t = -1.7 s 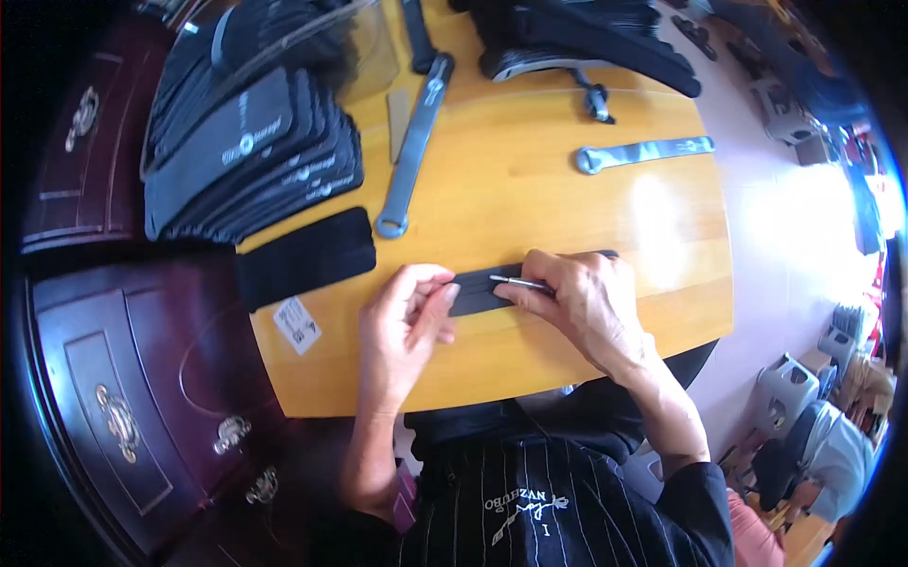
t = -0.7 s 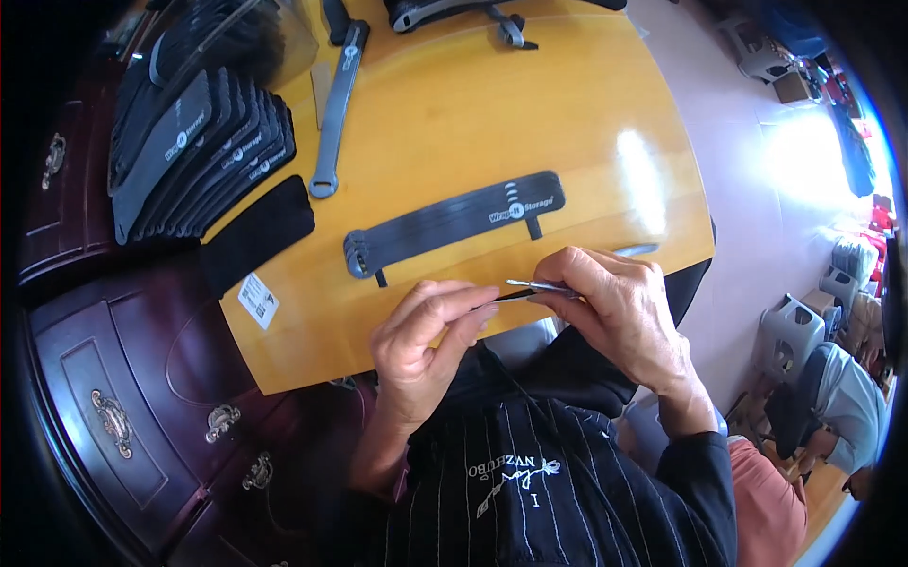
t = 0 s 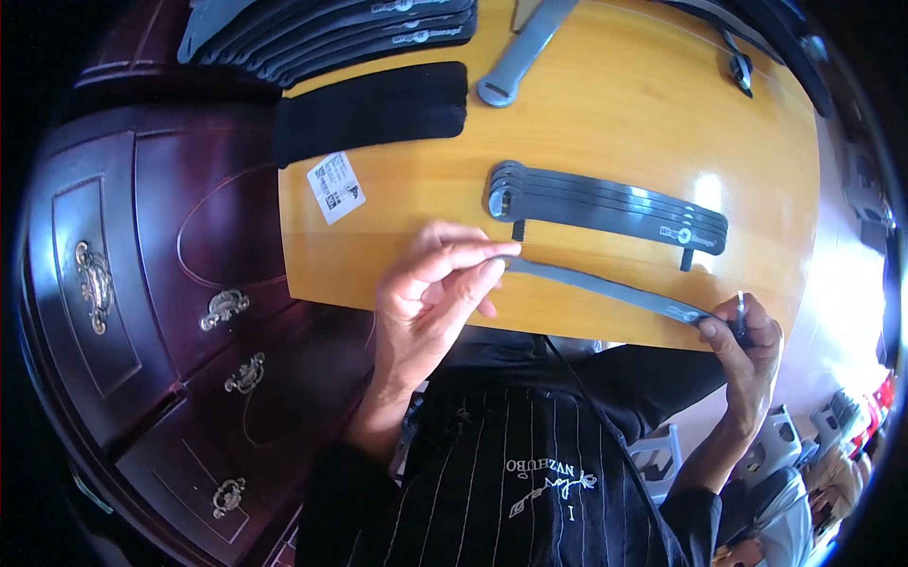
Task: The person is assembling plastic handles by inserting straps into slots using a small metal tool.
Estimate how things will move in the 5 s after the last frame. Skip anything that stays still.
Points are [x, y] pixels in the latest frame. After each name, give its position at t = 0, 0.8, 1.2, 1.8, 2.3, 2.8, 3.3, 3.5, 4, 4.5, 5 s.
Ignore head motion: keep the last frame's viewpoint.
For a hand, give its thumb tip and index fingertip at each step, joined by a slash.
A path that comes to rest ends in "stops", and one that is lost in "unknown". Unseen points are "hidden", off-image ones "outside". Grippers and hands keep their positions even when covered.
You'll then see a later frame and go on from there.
small metal pick tool: [741, 320] [757, 275] [757, 281] [747, 266] [742, 264] [747, 247] [745, 259] [650, 223] [667, 202] [661, 207] [705, 252]
gray slotted strap with logo: [610, 289] [610, 239] [612, 237] [618, 232] [616, 233] [609, 233] [610, 225] stops
gray slotted strap with logo: [533, 35] [533, 35] [533, 35] [533, 35] [533, 35] [533, 35] [533, 35] [533, 35] [533, 35] [533, 35] [541, 7]
left hand: [496, 265]/[507, 233] [495, 218]/[482, 205] [500, 216]/[486, 204] [488, 211]/[472, 202] [488, 210]/[473, 201] [495, 216]/[487, 207] [506, 211]/[512, 167] [568, 265]/[603, 186] [571, 278]/[599, 190] [548, 265]/[570, 176] [525, 74]/[499, 40]
right hand: [700, 320]/[714, 323] [720, 271]/[731, 278] [716, 271]/[726, 279] [705, 254]/[719, 272] [706, 252]/[717, 268] [706, 248]/[722, 258] [714, 256]/[722, 271] [623, 224]/[642, 237] [636, 200]/[646, 242] [645, 207]/[647, 243] [695, 264]/[681, 287]

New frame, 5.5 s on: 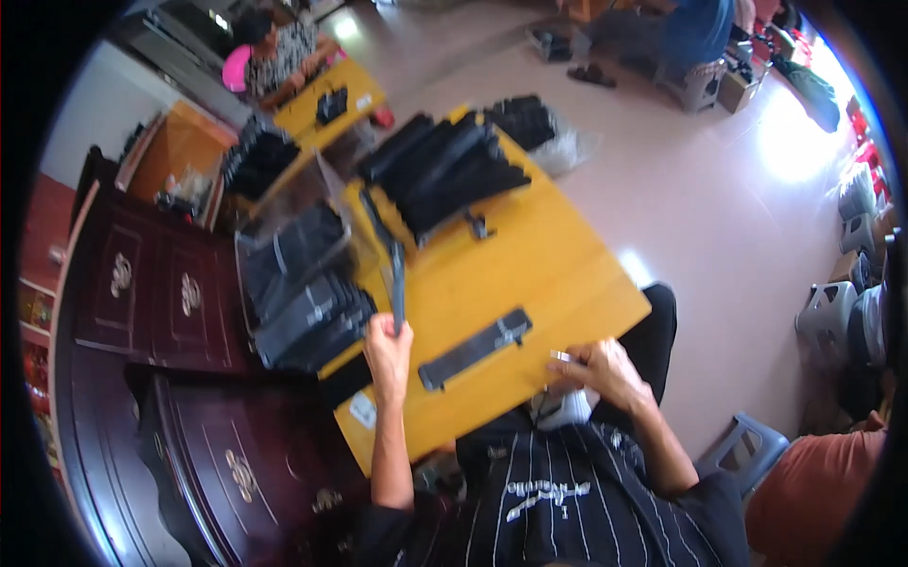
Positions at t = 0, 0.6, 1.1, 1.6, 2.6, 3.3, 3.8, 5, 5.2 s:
small metal pick tool: [566, 357] [496, 335] [416, 269] [406, 238] [393, 180] hidden hidden [408, 126] [414, 123]
gray slotted strap with logo: [399, 288] [401, 320] [402, 322] [413, 360] [429, 351] [459, 334] [462, 334] [465, 317] [465, 317]
black strap: [376, 220] [375, 244] [385, 231] [388, 218] [373, 204] stops
left hand: [406, 324]/[393, 320] [416, 351]/[420, 336] [411, 353]/[418, 338] [429, 404]/[431, 387] [449, 405]/[446, 385] [468, 386]/[461, 363] [469, 383]/[462, 360] [366, 149]/[358, 145] [373, 160]/[367, 157]
right hand: [555, 365]/[571, 374] [480, 349]/[503, 353] [391, 256]/[395, 277] [393, 250]/[406, 255] [394, 199]/[407, 197] [418, 143]/[398, 131] [420, 137]/[403, 122] stops

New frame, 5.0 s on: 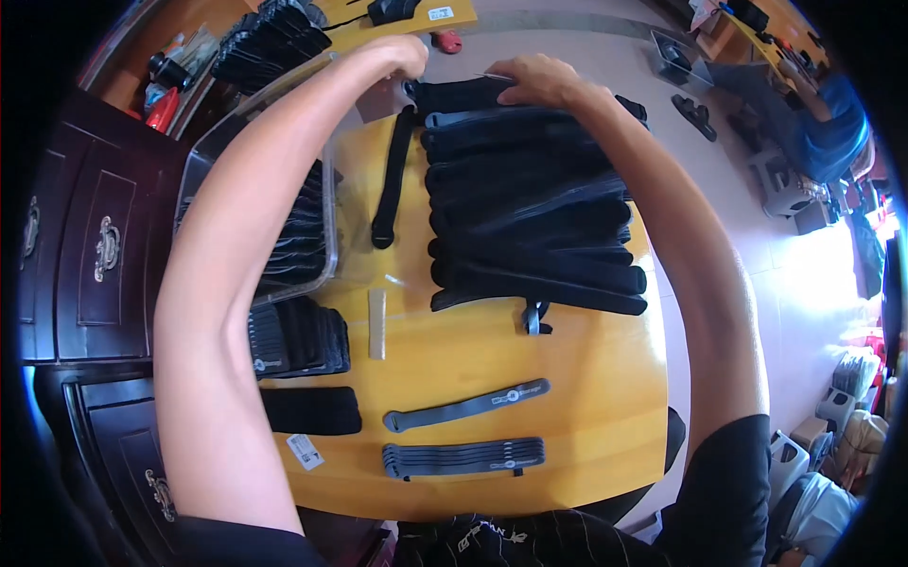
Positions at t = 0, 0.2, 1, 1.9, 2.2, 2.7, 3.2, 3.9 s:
small metal pick tool: [497, 77] [506, 76] hidden [603, 496] [560, 543] outside [541, 531] [509, 536]
gray slotted strap with logo: [467, 407] [467, 407] [467, 407] [477, 384] [481, 425] [380, 557] [403, 551] [388, 533]
left hand: [422, 83]/[412, 72] [425, 99]/[419, 91] [392, 136]/[376, 139] [445, 398]/[436, 380] [448, 455]/[430, 446] [439, 563]/[432, 554] outside/[489, 559] [470, 552]/[468, 540]
right hand: [505, 100]/[494, 72] [512, 98]/[498, 69] [496, 97]/[476, 69] [580, 500]/[582, 484] [536, 543]/[538, 528] outside [521, 535]/[501, 548] [490, 541]/[503, 531]

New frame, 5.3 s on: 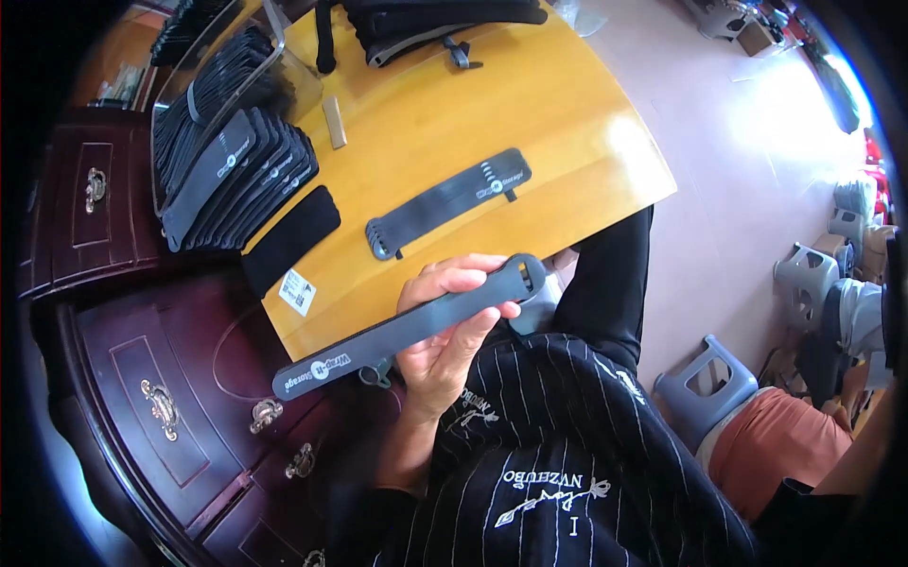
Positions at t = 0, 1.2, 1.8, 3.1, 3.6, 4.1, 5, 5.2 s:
small metal pick tool: hidden [548, 242] [539, 253] [533, 236] [565, 245] [566, 257] [546, 238] [544, 233]
gray slotted strap with logo: [411, 326] [436, 266] [432, 287] [505, 345] [455, 349] [419, 245] [430, 181] [437, 176]
left hand: [497, 314]/[475, 273] [510, 244]/[489, 208] [512, 252]/[485, 224] [523, 280]/[530, 262] [542, 297]/[537, 280] [568, 268]/[546, 248] [536, 250]/[546, 267] [556, 252]/[556, 253]
right hand: [703, 239]/[695, 239] [566, 264]/[557, 231] [561, 279]/[550, 242] [549, 251]/[542, 232] [571, 256]/[554, 217] [592, 291]/[585, 254] [582, 256]/[568, 229] [585, 273]/[573, 246]

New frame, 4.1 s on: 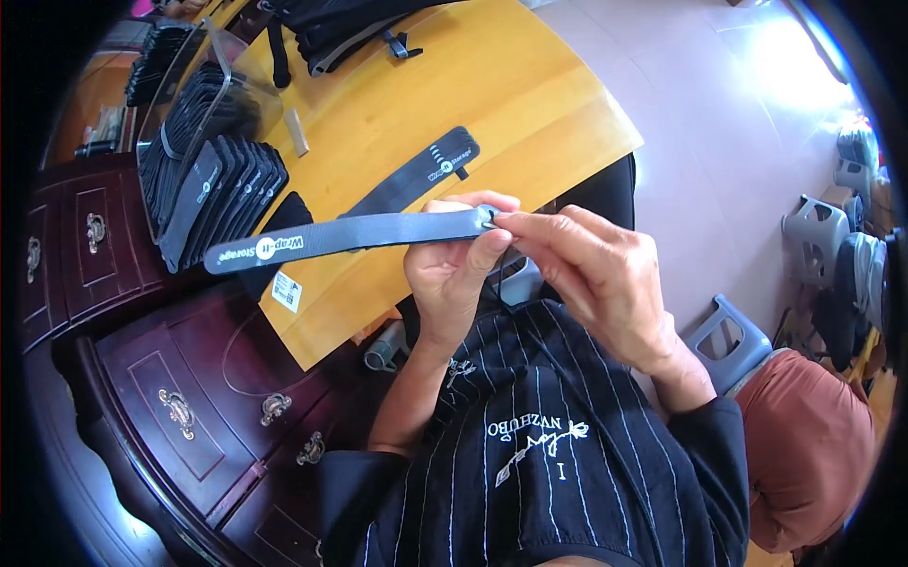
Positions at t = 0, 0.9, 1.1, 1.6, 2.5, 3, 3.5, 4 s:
small metal pick tool: [499, 225] [474, 209] [473, 205] [471, 197] hidden hidden [436, 58] [415, 2]
gray slotted strap with logo: [355, 234] [356, 176] [361, 169] [355, 190] [549, 246] [406, 184] [367, 193] [376, 180]
gray slotted strap with logo: hidden hidden hidden hidden [558, 128] [573, 7] [500, 39] [472, 43]
left hand: [507, 235]/[483, 218] [469, 222]/[485, 237] [489, 221]/[495, 222] [484, 229]/[496, 262] [541, 332]/[523, 363] [463, 299]/[472, 308] [426, 279]/[435, 291] [433, 260]/[440, 272]
right hand: [533, 257]/[518, 219] [517, 222]/[496, 197] [520, 239]/[503, 213] [507, 204]/[490, 182] [587, 67]/[584, 67] [582, 32]/[592, 29] [445, 71]/[459, 54] [435, 15]/outside

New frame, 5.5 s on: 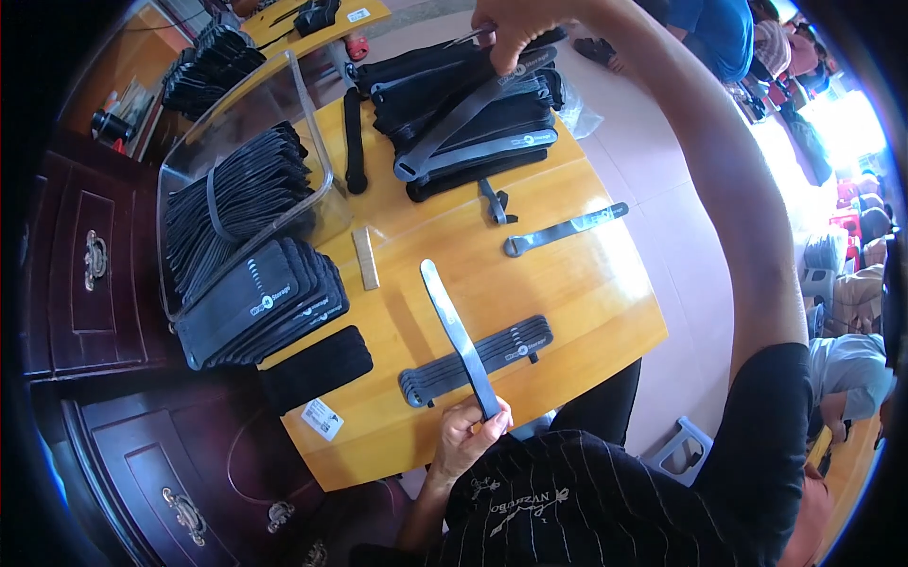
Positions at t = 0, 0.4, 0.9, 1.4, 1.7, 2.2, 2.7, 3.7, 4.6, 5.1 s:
small metal pick tool: [470, 37] hidden hidden hidden hidden [461, 63] [450, 48] [433, 24] [610, 447] [639, 394]
gray slotted strap with logo: [460, 337] [515, 318] [613, 252] [554, 85] [546, 81] [561, 95] [545, 100] [558, 112] [481, 439] [534, 435]
bunch of black and gray straps: [461, 111] [443, 90] [432, 63] [434, 74] [431, 66] [483, 108] [432, 82] stops
left hand: [502, 414]/[505, 422] [528, 412]/[518, 419] [541, 332]/[529, 330] [517, 138]/[503, 136] [518, 140]/[501, 139] [515, 147]/[502, 153] [517, 139]/[506, 137] [527, 141]/[510, 141] [566, 453]/[579, 435] [593, 440]/[589, 416]
right hand: [510, 74]/[505, 53] [453, 66]/[462, 53] [432, 48]/[438, 37] [421, 53]/[448, 44] [425, 30]/[442, 18] [502, 122]/[468, 69] [465, 58]/[441, 37] [472, 47]/[434, 16] [585, 452]/[589, 447] [619, 404]/[617, 424]

